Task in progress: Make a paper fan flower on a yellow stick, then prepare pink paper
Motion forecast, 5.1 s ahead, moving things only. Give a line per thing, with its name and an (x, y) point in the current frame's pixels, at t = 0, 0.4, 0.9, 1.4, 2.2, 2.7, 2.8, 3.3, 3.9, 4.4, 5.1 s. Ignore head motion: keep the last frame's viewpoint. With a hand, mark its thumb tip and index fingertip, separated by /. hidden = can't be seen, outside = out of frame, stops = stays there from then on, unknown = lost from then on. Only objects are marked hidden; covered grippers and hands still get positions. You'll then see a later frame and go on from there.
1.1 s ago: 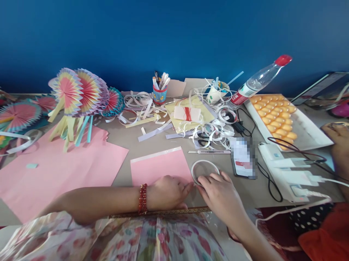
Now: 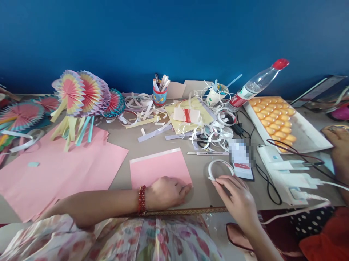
white tape roll: (221, 173) (216, 152) (202, 127) stops
pink paper sheet with white taped edges: (160, 173) (160, 173) (160, 173) (160, 173) (160, 173) (164, 176) (163, 176) (156, 161) (169, 171) (171, 172) (174, 174)
left hand: (184, 202)/(190, 186) (186, 208)/(193, 187) (157, 194)/(168, 185) (145, 193)/(141, 163) (138, 201)/(137, 166) (141, 193)/(140, 158) (141, 177)/(138, 154) (137, 145)/(131, 152) (144, 151)/(141, 159) (147, 157)/(146, 163) (147, 162)/(150, 166)
right hand: (214, 184)/(213, 184) (215, 163)/(213, 161) (189, 152)/(184, 139) (170, 183)/(170, 160) (162, 172)/(159, 154) (164, 158)/(162, 158) (165, 156)/(162, 158) (167, 145)/(164, 143) (167, 150)/(162, 147) (155, 158)/(151, 158) (156, 159)/(151, 160)

